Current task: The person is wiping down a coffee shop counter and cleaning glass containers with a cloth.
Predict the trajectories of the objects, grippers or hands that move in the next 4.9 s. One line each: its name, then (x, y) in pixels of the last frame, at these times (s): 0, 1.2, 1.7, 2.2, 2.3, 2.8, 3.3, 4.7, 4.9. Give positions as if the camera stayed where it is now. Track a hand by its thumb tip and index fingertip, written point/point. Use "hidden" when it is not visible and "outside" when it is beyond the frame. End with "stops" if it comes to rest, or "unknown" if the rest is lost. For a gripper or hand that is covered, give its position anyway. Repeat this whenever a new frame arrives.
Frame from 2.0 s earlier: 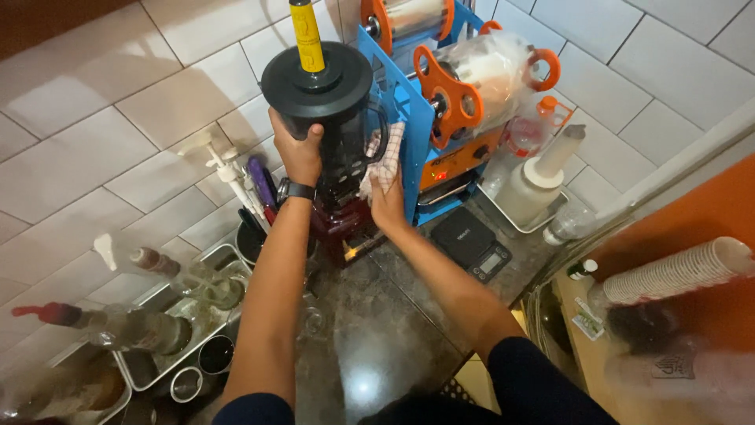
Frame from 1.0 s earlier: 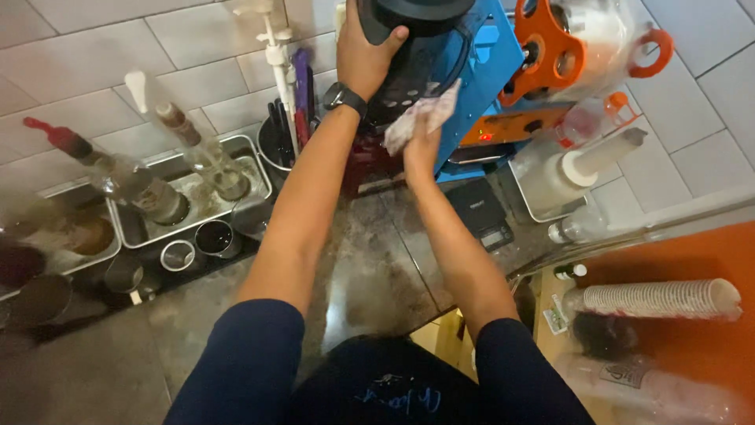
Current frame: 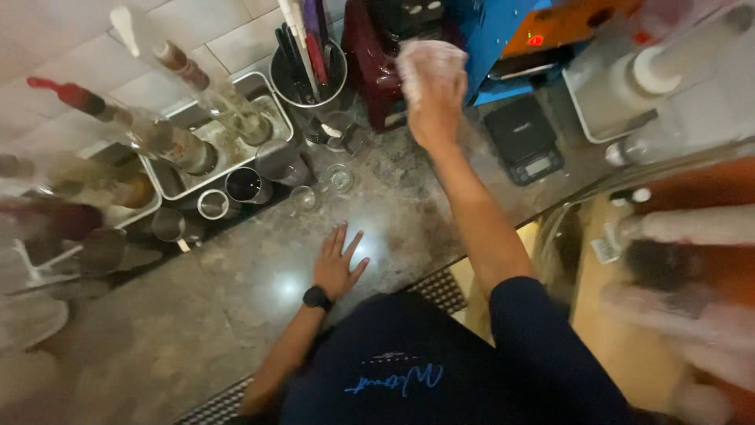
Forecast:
red and white checkered cloth: (427, 65) (393, 89) (417, 108) (421, 216) (423, 214) (403, 242) (443, 222) (410, 246) (411, 245)
left hand: (368, 259)/(361, 230) (371, 268)/(361, 236) (367, 270)/(357, 236) (369, 272)/(360, 236) (370, 273)/(361, 236) (367, 271)/(359, 238) (363, 268)/(358, 238) (322, 229)/(288, 205) (330, 239)/(295, 214)
right hand: (418, 96)/(411, 57) (388, 109)/(391, 78) (405, 102)/(424, 98) (425, 237)/(437, 202) (417, 221)/(434, 197) (382, 260)/(397, 232) (413, 231)/(439, 210) (392, 259)/(402, 236) (391, 259)/(403, 234)

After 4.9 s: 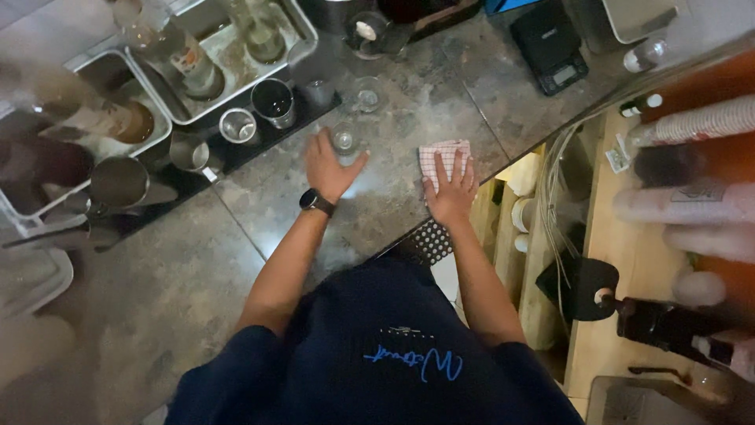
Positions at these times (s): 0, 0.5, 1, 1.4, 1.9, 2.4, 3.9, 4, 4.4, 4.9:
red and white checkered cloth: (445, 165) (447, 164) (449, 160) (452, 161) (451, 161) (452, 161) (441, 169) (431, 172) (422, 196) (435, 212)
small clear glass: (366, 97) (366, 97) (366, 97) (366, 97) (366, 97) (366, 97) (398, 137) (404, 139) (413, 185) (419, 208)
small clear glass: (344, 139) (344, 139) (344, 139) (344, 139) (353, 143) hidden hidden hidden (375, 166) (375, 166)
left hand: (367, 157)/(329, 130) (364, 163)/(334, 133) (359, 174)/(328, 161) (364, 173)/(334, 129) (361, 162)/(347, 125) (381, 135)/(356, 103) (403, 152)/(417, 116) (407, 153)/(420, 116) (426, 201)/(408, 160) (440, 214)/(425, 198)
right hand: (424, 181)/(436, 155) (427, 179)/(438, 153) (427, 178)/(440, 152) (430, 178)/(442, 151) (430, 178)/(443, 152) (432, 177)/(445, 152) (427, 191)/(431, 167) (423, 199)/(422, 175) (422, 197)/(426, 177) (431, 215)/(435, 208)

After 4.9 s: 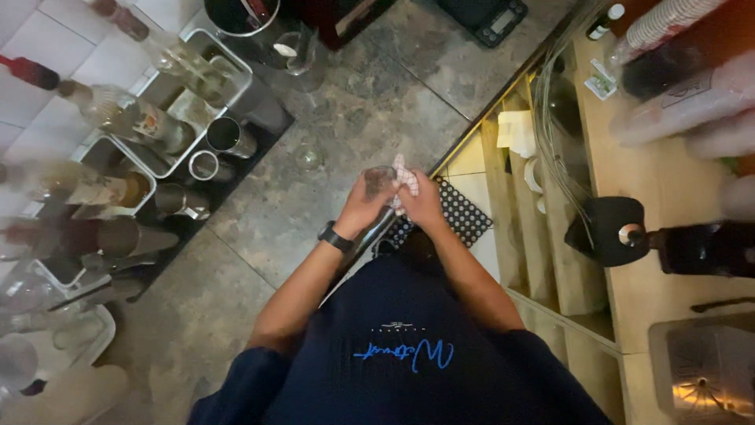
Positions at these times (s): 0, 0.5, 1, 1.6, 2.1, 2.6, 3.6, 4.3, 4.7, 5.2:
red and white checkered cloth: (403, 183) (445, 208) (441, 195) (435, 194) (448, 227) (401, 198) (406, 229) (415, 253) (403, 258) (403, 254)
small clear glass: (379, 183) (423, 198) (424, 185) (441, 192) (441, 202) (386, 205) (371, 235) (377, 249) (380, 246) (368, 244)
left hand: (396, 182)/(384, 172) (438, 209)/(411, 177) (443, 193)/(405, 167) (465, 215)/(440, 169) (453, 224)/(440, 185) (392, 203)/(369, 211) (391, 247)/(372, 223) (394, 260)/(373, 229) (396, 260)/(372, 226) (389, 255)/(372, 226)
right hand: (400, 187)/(402, 180) (443, 196)/(430, 186) (435, 179)/(433, 174) (443, 171)/(435, 172) (443, 176)/(422, 175) (412, 187)/(403, 182) (403, 224)/(400, 219) (408, 241)/(406, 236) (400, 242)/(396, 240) (401, 237)/(396, 234)

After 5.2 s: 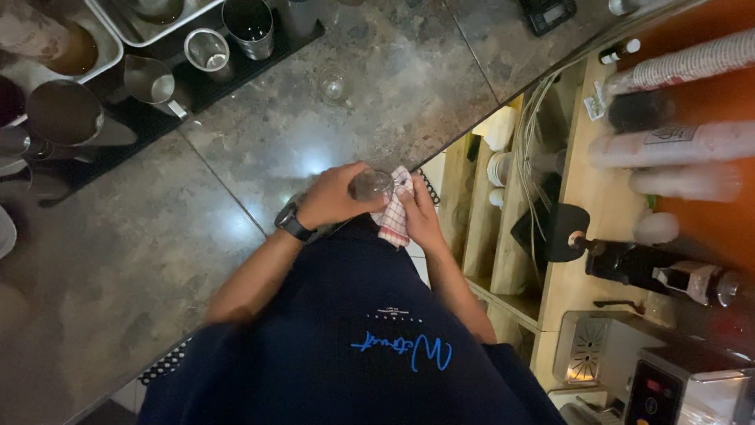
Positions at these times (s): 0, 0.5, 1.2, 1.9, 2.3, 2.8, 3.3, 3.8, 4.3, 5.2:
red and white checkered cloth: (395, 209) (398, 206) (392, 203) (396, 207) (387, 203) (384, 197) (369, 189) (377, 190) (378, 181) (401, 192)
small clear glass: (370, 187) (370, 189) (374, 180) (368, 191) (362, 184) (359, 171) (354, 172) (363, 170) (370, 171) (393, 178)
left hand: (388, 204)/(372, 171) (382, 203)/(370, 175) (390, 194)/(366, 174) (384, 202)/(365, 179) (372, 179)/(357, 181) (371, 172)/(349, 162) (351, 151)/(345, 162) (360, 175)/(352, 153) (371, 173)/(367, 154) (398, 194)/(387, 157)
right hand: (399, 191)/(394, 186) (405, 186)/(400, 179) (400, 185)/(403, 168) (395, 192)/(392, 179) (385, 192)/(383, 184) (382, 181)/(378, 165) (372, 174)/(367, 148) (388, 160)/(377, 158) (384, 180)/(383, 155) (416, 180)/(412, 167)

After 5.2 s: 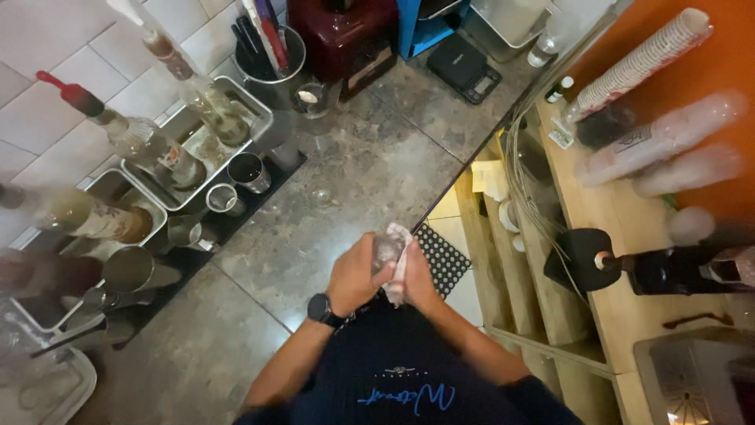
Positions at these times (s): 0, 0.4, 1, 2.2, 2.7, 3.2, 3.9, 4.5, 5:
red and white checkered cloth: (399, 260) (413, 271) (429, 271) (478, 264) (481, 264) (479, 255) (457, 277) (450, 273) (454, 258)
small clear glass: (387, 250) (403, 260) (417, 266) (456, 250) (464, 257) (463, 250) (460, 246) (428, 232) (367, 189)
left hand: (395, 264)/(376, 235) (413, 280)/(386, 248) (422, 277)/(400, 250) (456, 257)/(433, 232) (465, 268)/(444, 232) (470, 264)/(444, 232) (469, 257)/(446, 222) (441, 238)/(415, 218) (377, 198)/(354, 176)
right hand: (406, 246)/(403, 235) (426, 250)/(402, 266) (439, 256)/(427, 248) (474, 261)/(471, 236) (478, 257)/(478, 229) (485, 247)/(472, 218) (468, 250)/(453, 236) (452, 239)/(437, 242) (479, 222)/(444, 232)

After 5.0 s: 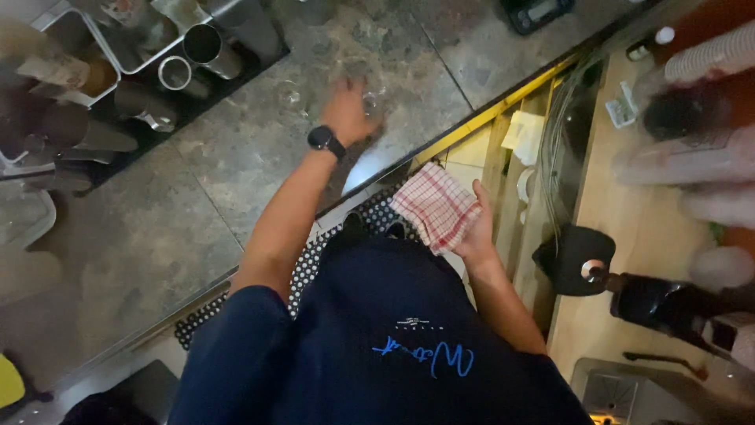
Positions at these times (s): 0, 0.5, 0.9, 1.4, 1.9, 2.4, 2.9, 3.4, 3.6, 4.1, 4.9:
red and white checkered cloth: (435, 208) (446, 206) (447, 202) (433, 210) (376, 204) (344, 188) (342, 181) (358, 194) (369, 194) (349, 204) (353, 197)
small clear glass: (293, 97) (293, 97) (299, 99) (306, 102) (347, 197) (299, 185) (279, 177) (275, 179) (277, 185) (271, 190) (274, 182)
left hand: (379, 116)/(361, 82) (378, 106)/(361, 76) (329, 107)/(305, 66) (311, 108)/(292, 71) (363, 211)/(364, 170) (345, 197)/(337, 167) (328, 171)/(317, 161) (332, 174)/(309, 156) (339, 198)/(323, 160) (330, 211)/(322, 161) (333, 192)/(323, 163)
right hand: (476, 178)/(436, 177) (497, 187)/(438, 171) (479, 195)/(447, 177) (459, 217)/(455, 204) (390, 174)/(378, 163) (351, 201)/(344, 168) (338, 183)/(344, 169) (356, 194)/(357, 174) (363, 193)/(367, 181) (339, 206)/(340, 192) (347, 201)/(341, 190)

